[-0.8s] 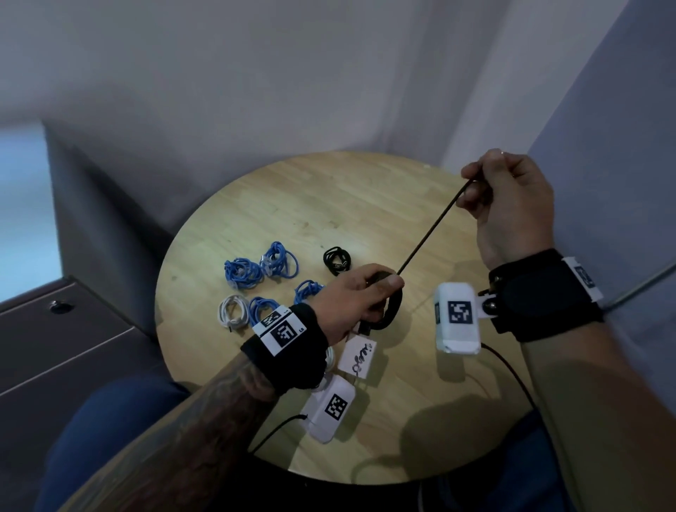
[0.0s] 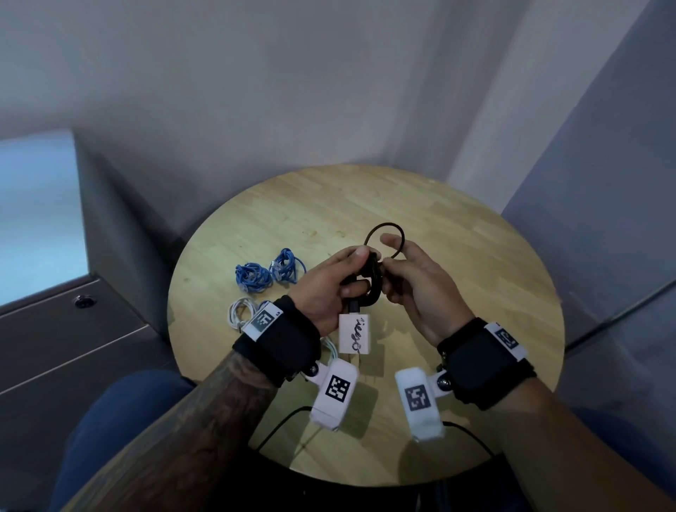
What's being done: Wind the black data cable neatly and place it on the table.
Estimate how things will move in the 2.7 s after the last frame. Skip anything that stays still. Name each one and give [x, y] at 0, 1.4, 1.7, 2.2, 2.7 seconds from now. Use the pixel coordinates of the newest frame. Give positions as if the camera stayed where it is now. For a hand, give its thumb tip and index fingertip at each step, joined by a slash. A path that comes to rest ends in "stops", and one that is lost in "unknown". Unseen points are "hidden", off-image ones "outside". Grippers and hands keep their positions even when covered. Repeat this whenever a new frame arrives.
black data cable with white charger plug: [365, 287] [383, 308] [368, 281] [372, 286] [373, 269]
left hand: [369, 251]/[377, 257] [384, 287]/[395, 285] [364, 262]/[373, 255] [374, 270]/[382, 261] [369, 245]/[371, 242]
right hand: [380, 263]/[380, 240] [440, 209]/[437, 226] [413, 260]/[405, 260] [369, 285]/[365, 285] [396, 273]/[402, 297]

